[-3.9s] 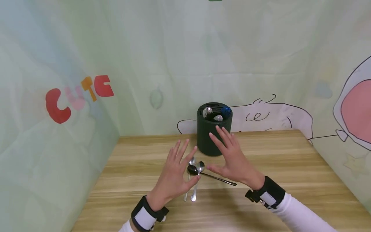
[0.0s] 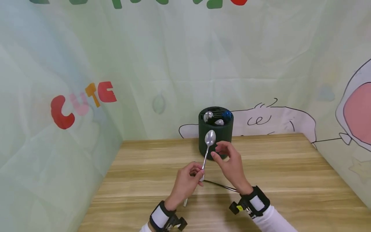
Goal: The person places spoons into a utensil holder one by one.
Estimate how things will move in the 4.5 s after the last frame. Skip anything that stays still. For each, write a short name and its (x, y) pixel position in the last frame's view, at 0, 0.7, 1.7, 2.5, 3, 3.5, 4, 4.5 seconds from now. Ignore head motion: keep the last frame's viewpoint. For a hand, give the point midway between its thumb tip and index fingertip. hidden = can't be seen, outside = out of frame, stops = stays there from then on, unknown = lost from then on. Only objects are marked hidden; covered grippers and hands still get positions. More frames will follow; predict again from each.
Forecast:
silver spoon with oval bowl: (206, 155) (212, 155) (216, 155) (216, 155) (216, 155) (217, 154) (220, 137) (220, 118)
left hand: (197, 170) (203, 169) (210, 171) (210, 171) (211, 171) (211, 169) (211, 149) (211, 122)
right hand: (207, 148) (205, 151) (208, 155) (208, 156) (208, 155) (209, 154) (213, 137) (212, 114)

